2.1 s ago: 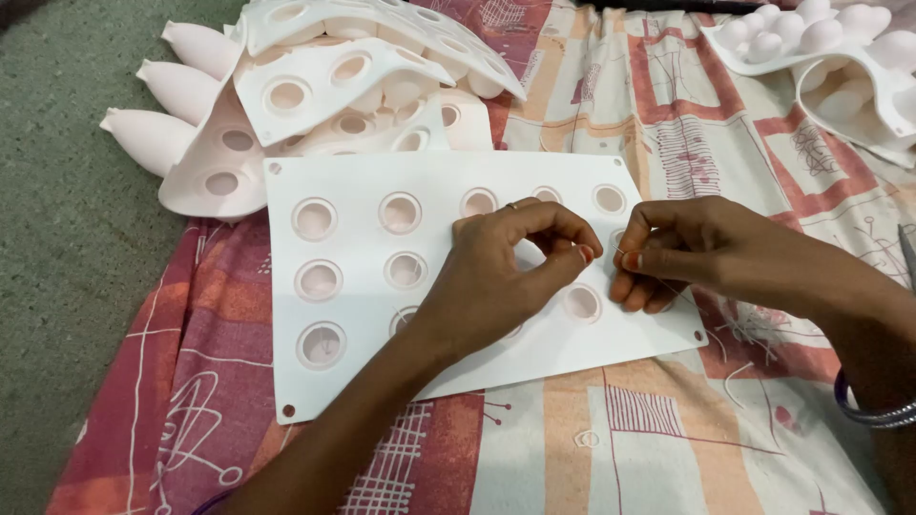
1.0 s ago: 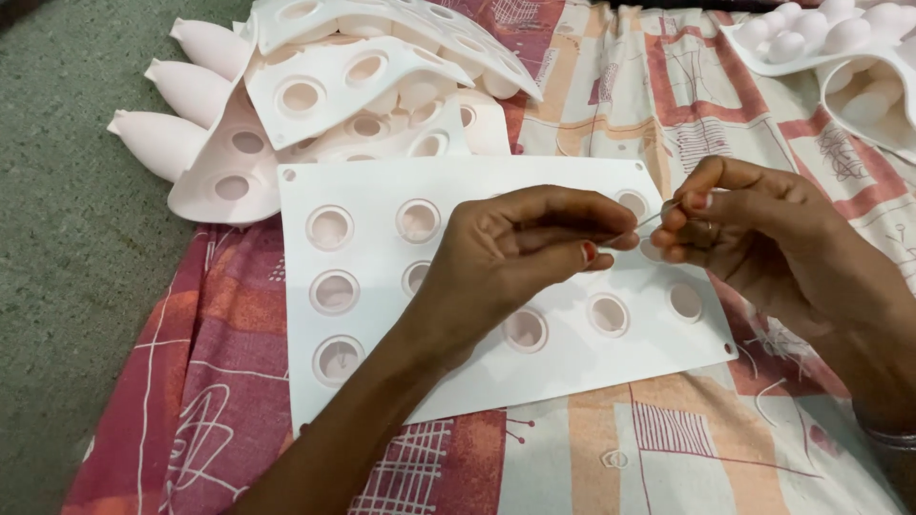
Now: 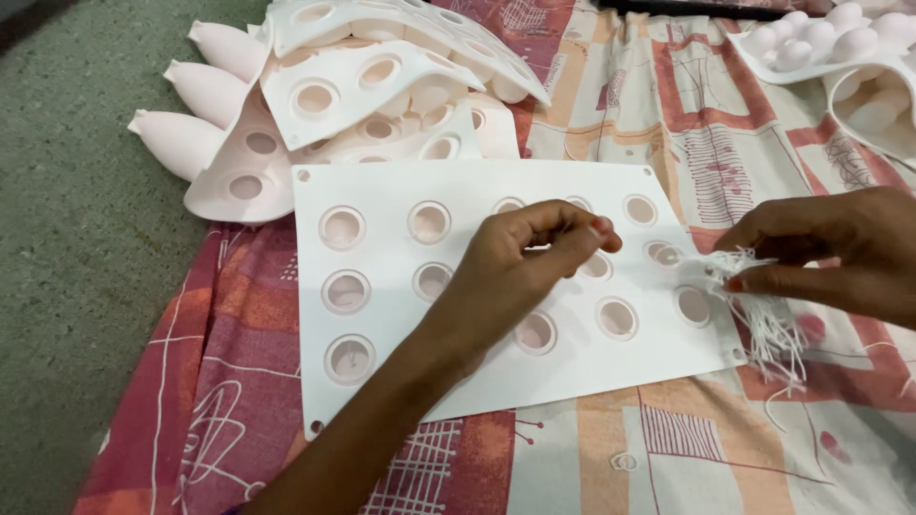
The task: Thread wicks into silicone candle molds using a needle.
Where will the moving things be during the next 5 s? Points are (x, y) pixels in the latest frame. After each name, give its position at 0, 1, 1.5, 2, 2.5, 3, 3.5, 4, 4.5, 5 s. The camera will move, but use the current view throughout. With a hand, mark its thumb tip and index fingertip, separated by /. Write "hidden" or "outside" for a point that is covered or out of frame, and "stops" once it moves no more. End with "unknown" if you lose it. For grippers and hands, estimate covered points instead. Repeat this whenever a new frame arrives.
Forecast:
long metal needle: hidden (585, 265) (584, 272) (581, 266) (579, 266) (582, 278) (576, 274) (579, 278) (591, 281) (605, 284)
bundle of white wicks: (759, 305) (828, 268) stops
single white wick: hidden (634, 284) (635, 291) (631, 285) (631, 282) (630, 303) (625, 299) (634, 299) (681, 266) (662, 308)
left hand: (597, 237)/(610, 250) (615, 293)/(614, 300) (612, 302)/(607, 310) (607, 297)/(600, 307) (613, 299)/(602, 310) (639, 311)/(626, 302) (624, 292)/(622, 291) (633, 301)/(620, 299) (591, 246)/(624, 223) (602, 291)/(600, 264)
right hand: (746, 284)/(735, 258) (792, 262)/(755, 228) (662, 311)/(640, 275) (679, 287)/(660, 272) (675, 289)/(665, 281) (656, 290)/(657, 296) (691, 235)/(664, 268) (656, 295)/(652, 290) (716, 238)/(705, 206) (657, 287)/(639, 270)

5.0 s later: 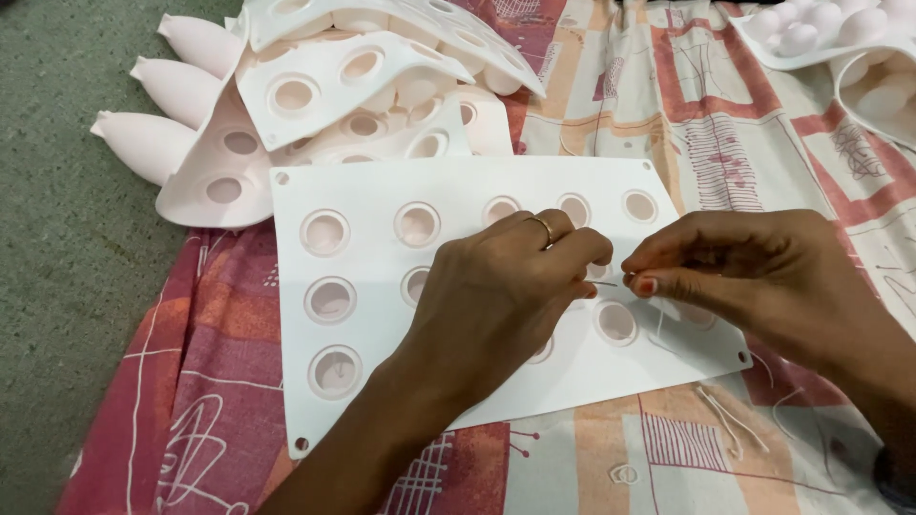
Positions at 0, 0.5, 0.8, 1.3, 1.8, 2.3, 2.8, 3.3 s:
single white wick: (655, 306) (650, 307) (644, 305) (639, 304) (633, 304) (633, 305) (628, 301) (624, 289)
right hand: (650, 284)/(632, 267) (644, 282)/(627, 237) (634, 287)/(618, 241) (633, 285)/(626, 226) (632, 286)/(621, 228) (631, 282)/(622, 224) (634, 292)/(619, 244) (644, 282)/(622, 270)

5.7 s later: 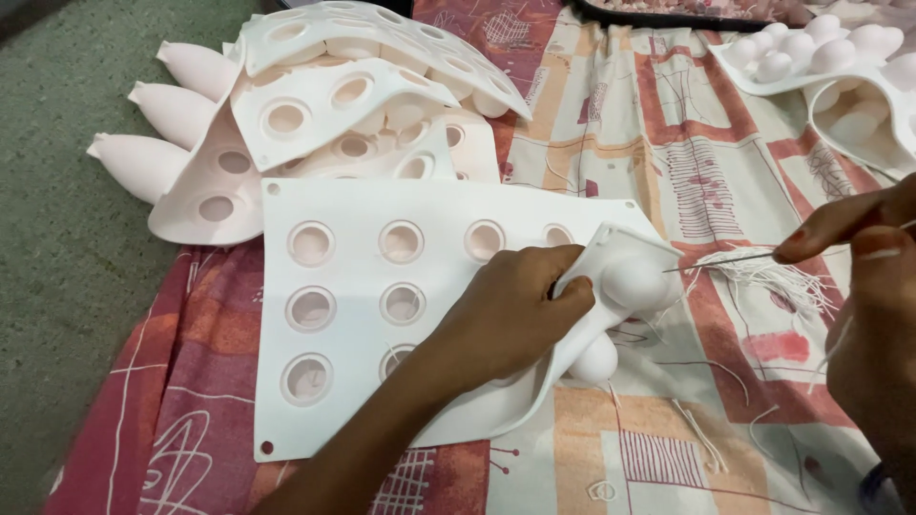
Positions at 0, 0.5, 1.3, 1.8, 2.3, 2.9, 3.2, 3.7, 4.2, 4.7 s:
long metal needle: hidden hidden (643, 248) (629, 243) (631, 241) (590, 228) (629, 249) (664, 278) (693, 302) (679, 300)
single white wick: hidden hidden (711, 249) (645, 250) (637, 258) (686, 328) hidden hidden hidden hidden
left hand: (586, 282)/(577, 292) (577, 280)/(581, 285) (565, 266)/(571, 269) (567, 260)/(572, 260) (577, 262)/(558, 280) (593, 265)/(612, 233) (617, 287)/(622, 270) (683, 374)/(627, 346) (656, 365)/(644, 265) (651, 374)/(664, 293)

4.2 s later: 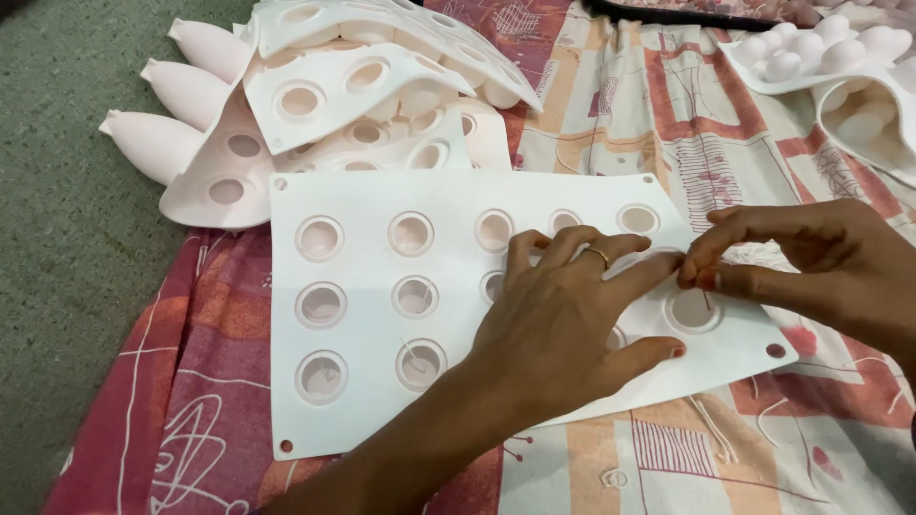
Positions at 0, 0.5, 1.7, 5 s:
white silicone mold with fifteen cavities: (504, 293) (512, 295) (518, 299) (451, 306)
long metal needle: (706, 296) (692, 294) (716, 256) (763, 227)
single white wick: hidden hidden (697, 273) (340, 161)
left hand: (673, 355)/(663, 257) (665, 365)/(679, 286) (681, 370)/(688, 316) (279, 205)/(324, 105)
right hand: (720, 286)/(701, 270) (723, 293)/(711, 286) (756, 215)/(736, 214) (791, 213)/(803, 200)

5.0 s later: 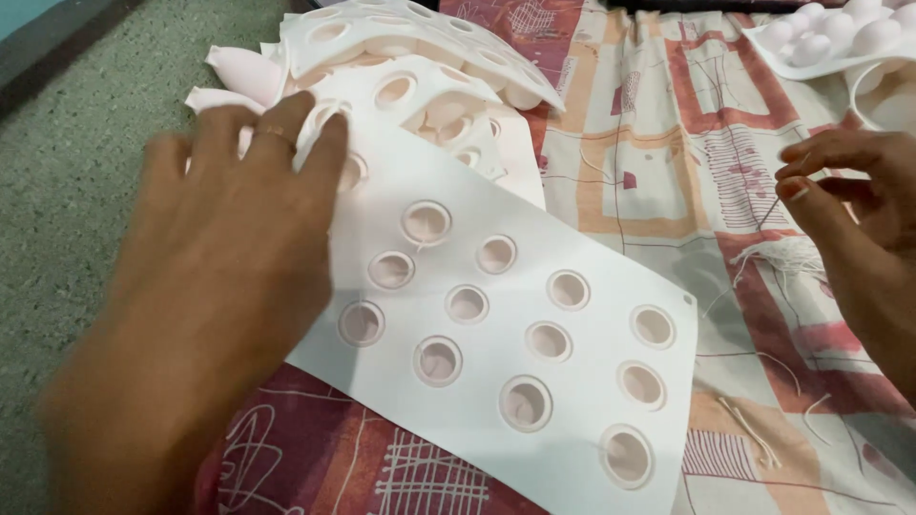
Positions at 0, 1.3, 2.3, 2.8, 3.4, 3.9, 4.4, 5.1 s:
white silicone mold with fifteen cavities: (467, 305) (446, 311) stops
long metal needle: (771, 209) hidden (607, 292) (598, 283) (598, 286) (593, 279) (589, 281) (596, 248)
bundle of white wicks: (784, 257) (784, 257) (733, 325) (749, 285) (768, 236) stops
single white wick: (353, 175) (324, 190) stops
single white wick: hidden hidden (652, 320) (613, 324) (629, 313) (638, 300) (646, 301) (675, 326)
left hand: (300, 220)/(335, 124) (542, 179)/(576, 203) (652, 350)/(620, 330) (623, 316)/(607, 317) (619, 314)/(617, 305) (624, 305)/(623, 297) (627, 299)/(625, 296) (587, 260)/(618, 266)
right hand: (799, 193)/(810, 179) (769, 258)/(776, 194) (696, 313)/(673, 289) unknown

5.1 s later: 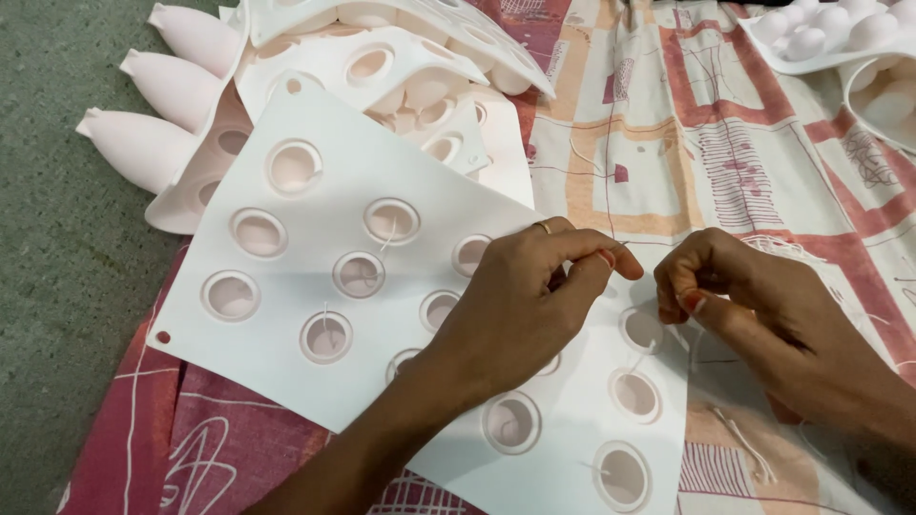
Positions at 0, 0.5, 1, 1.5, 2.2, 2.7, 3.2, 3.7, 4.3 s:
long metal needle: (608, 250) (619, 263) (629, 275) (640, 288) (643, 292) (643, 292) (642, 293) (637, 291) (633, 293)
single white wick: (678, 332) (685, 339) (687, 312) (660, 320) (660, 307) (659, 306) (658, 305) (652, 299) (660, 320)
left hand: (601, 263)/(630, 270) (617, 285)/(636, 277) (610, 288)/(642, 270) (621, 307)/(634, 291) (621, 306)/(628, 304) stops
right hand: (691, 298)/(678, 295) (698, 291)/(690, 311) (688, 277)/(669, 271) (677, 291)/(663, 286) (665, 292)/(652, 292) (666, 293)/(652, 293) (665, 293)/(652, 295) (670, 299)/(655, 293) (673, 294)/(663, 289)

